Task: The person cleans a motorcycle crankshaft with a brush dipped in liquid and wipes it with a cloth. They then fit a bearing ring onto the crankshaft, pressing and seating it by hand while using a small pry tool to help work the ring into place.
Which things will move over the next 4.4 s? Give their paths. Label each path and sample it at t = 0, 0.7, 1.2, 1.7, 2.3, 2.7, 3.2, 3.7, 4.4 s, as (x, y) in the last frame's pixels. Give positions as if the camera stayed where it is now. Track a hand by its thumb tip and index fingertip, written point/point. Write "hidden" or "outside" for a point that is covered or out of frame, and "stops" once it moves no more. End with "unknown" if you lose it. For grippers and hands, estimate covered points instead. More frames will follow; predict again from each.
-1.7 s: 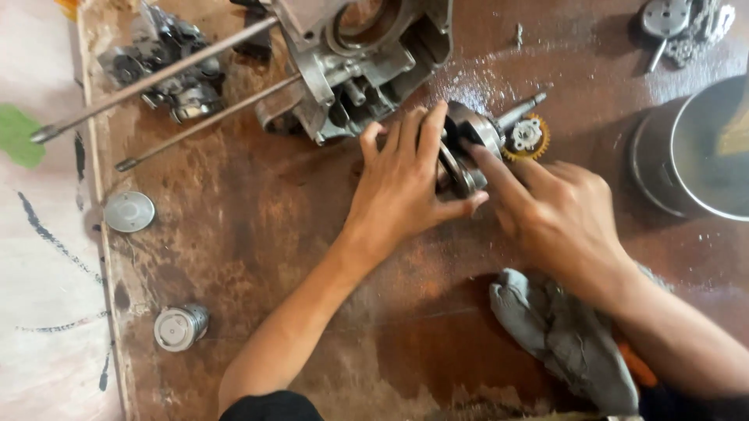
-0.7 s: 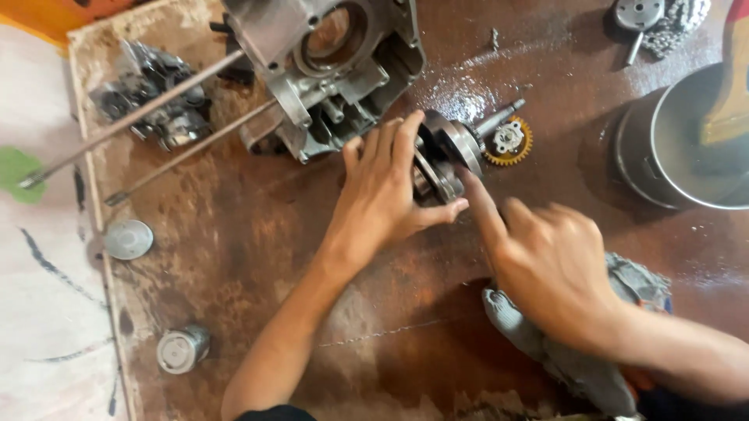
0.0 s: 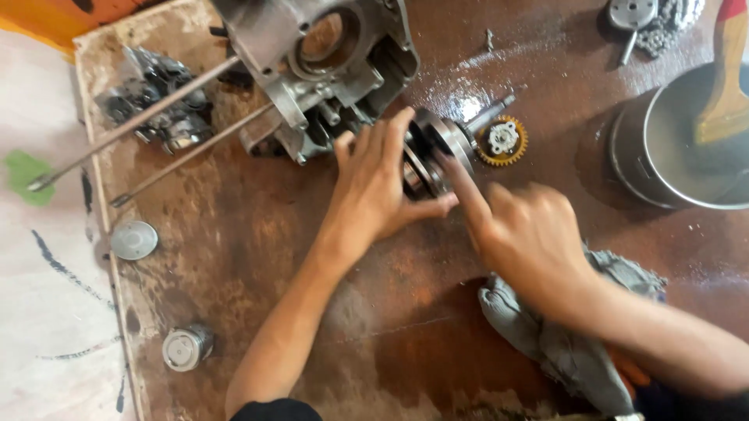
steel crankshaft: (432, 156) (435, 157) (436, 162) (429, 158) (417, 179) (409, 183) (409, 183) (419, 161) (420, 152)
dark rolled stick tool: (440, 156) (440, 152) (444, 164) (431, 153) (434, 157) (424, 155) (423, 167) (423, 152) (425, 158)
grey cloth: (564, 345) (564, 345) (564, 345) (564, 345) (564, 345) (609, 319) (618, 327) stops
left hand: (457, 211)/(409, 105) (449, 217)/(411, 113) (450, 220)/(408, 113) (439, 216)/(404, 113) (459, 217)/(384, 144) (605, 344)/(663, 334) (512, 311)/(481, 274) (422, 209)/(387, 116) (436, 208)/(377, 111)
right hand: (482, 221)/(452, 162) (478, 195)/(451, 143) (490, 196)/(448, 147) (450, 190)/(440, 140) (477, 202)/(445, 149) (465, 189)/(428, 146) (449, 202)/(428, 158) (450, 206)/(431, 148) (450, 218)/(433, 153)

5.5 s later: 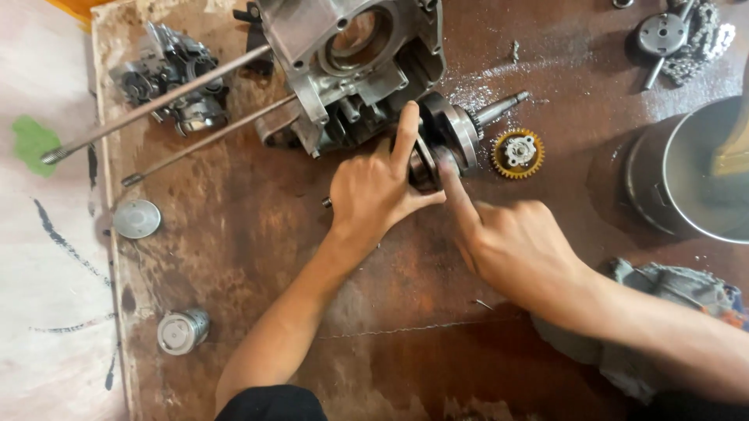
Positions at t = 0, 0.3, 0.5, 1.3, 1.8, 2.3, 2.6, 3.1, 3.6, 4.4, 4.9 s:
dark rolled stick tool: (442, 157) (443, 147) (462, 133) (459, 156) (453, 149) (442, 129) (444, 132) (444, 129) (454, 147) (448, 132) (456, 146)
left hand: (440, 202)/(404, 101) (448, 191)/(393, 95) (454, 197)/(391, 96) (445, 202)/(399, 103) (447, 195)/(388, 92) (448, 198)/(394, 97) (446, 190)/(386, 89) (444, 187)/(384, 90) (446, 193)/(392, 94) (447, 187)/(390, 87) (448, 188)/(387, 86)
right hand: (467, 230)/(452, 158) (479, 188)/(457, 138) (495, 168)/(487, 137) (495, 191)/(460, 146) (486, 189)/(459, 151) (469, 188)/(456, 132) (463, 193)/(458, 133) (465, 193)/(463, 126) (472, 209)/(461, 142) (466, 192)/(463, 130) (469, 207)/(468, 141)

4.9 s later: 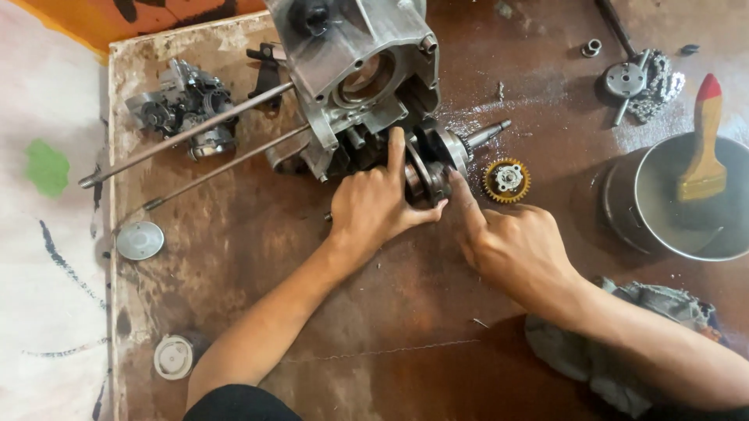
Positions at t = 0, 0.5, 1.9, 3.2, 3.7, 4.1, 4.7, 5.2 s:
dark rolled stick tool: (451, 173) (444, 164) (447, 185) (448, 168) (439, 156) (451, 169) (444, 163) (447, 164)
right hand: (465, 229)/(461, 168) (476, 224)/(458, 164) (474, 223)/(451, 181) (466, 219)/(457, 162) (475, 204)/(456, 155) (487, 213)/(460, 160) (485, 212)/(463, 160) (466, 220)/(452, 160)

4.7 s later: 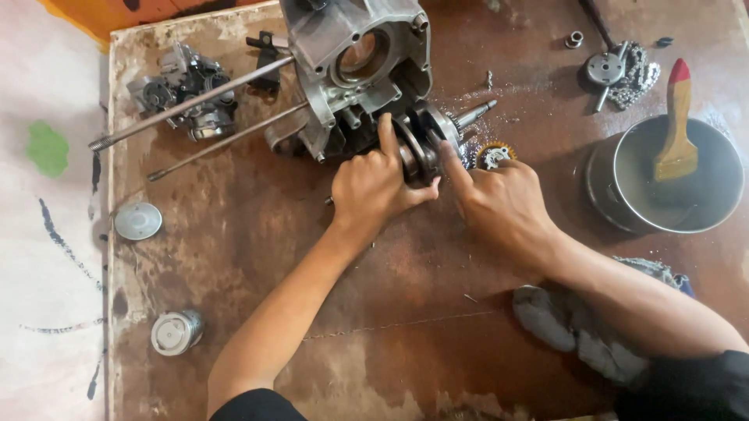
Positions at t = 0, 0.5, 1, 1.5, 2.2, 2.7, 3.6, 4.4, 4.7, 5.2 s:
dark rolled stick tool: (437, 141) (440, 141) (437, 137) (435, 132) (436, 138) (436, 150) (461, 159) (452, 164) (455, 168) (440, 163)
right hand: (475, 189)/(455, 138) (457, 195)/(445, 136) (446, 186)/(447, 137) (456, 180)/(446, 130) (461, 191)/(445, 140) (457, 192)/(445, 152) (457, 169)/(466, 151) (440, 173)/(431, 135) (457, 174)/(440, 140) (442, 183)/(430, 137)

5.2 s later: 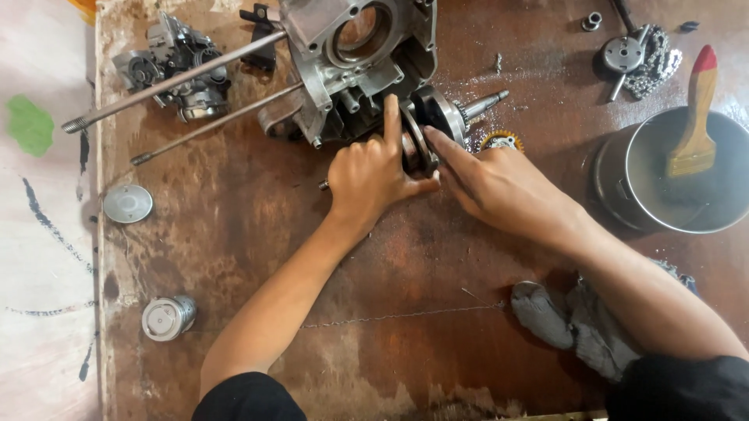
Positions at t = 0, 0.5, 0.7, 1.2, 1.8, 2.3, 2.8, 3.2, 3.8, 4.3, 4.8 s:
dark rolled stick tool: (442, 154) (456, 187) (443, 163) (444, 181) (445, 186) (444, 164) (455, 162) (450, 160) (453, 153) (456, 173) (469, 162)
right hand: (443, 175)/(432, 126) (444, 185)/(438, 146) (438, 173)/(436, 133) (438, 189)/(439, 133) (437, 189)/(435, 138) (440, 170)/(432, 130) (443, 161)/(432, 135) (442, 161)/(431, 129) (436, 158)/(421, 129) (442, 175)/(430, 147) (445, 172)/(444, 162)

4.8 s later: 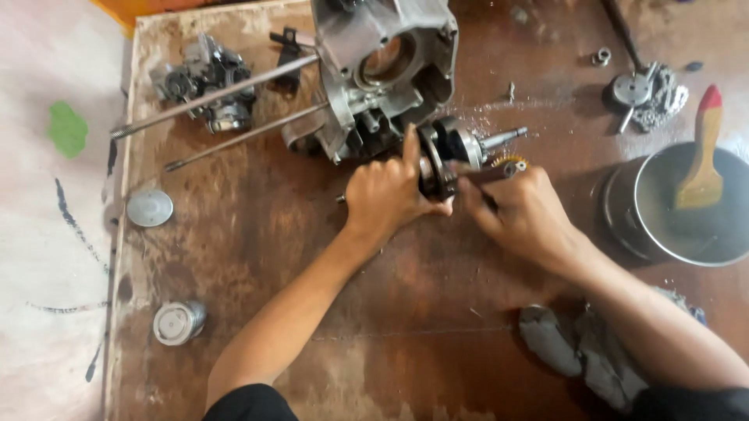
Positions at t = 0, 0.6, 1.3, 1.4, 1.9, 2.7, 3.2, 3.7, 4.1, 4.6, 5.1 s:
steel crankshaft: (444, 158) (441, 153) (446, 151) (444, 149) (444, 153) (442, 151) (444, 145) stops
dark rolled stick tool: (489, 174) (491, 164) (481, 193) (472, 197) (482, 189) (466, 153) (467, 158) (467, 161) (463, 165) (470, 181) (455, 160)
left hand: (453, 211)/(406, 116) (453, 215)/(408, 124) (456, 213)/(409, 116) (456, 213)/(406, 117) (455, 210)/(407, 120) (451, 210)/(405, 120) (456, 203)/(406, 103) (452, 199)/(419, 98) (452, 194)/(417, 101) (463, 192)/(420, 98) (453, 200)/(414, 100)
right hand: (465, 183)/(464, 174) (474, 166)/(476, 150) (461, 187)/(463, 167) (463, 191)/(461, 174) (471, 181)/(461, 169) (479, 169)/(474, 167) (458, 190)/(466, 173) (483, 184)/(456, 159) (466, 189)/(451, 166) (459, 182)/(456, 150) (474, 199)/(454, 159)

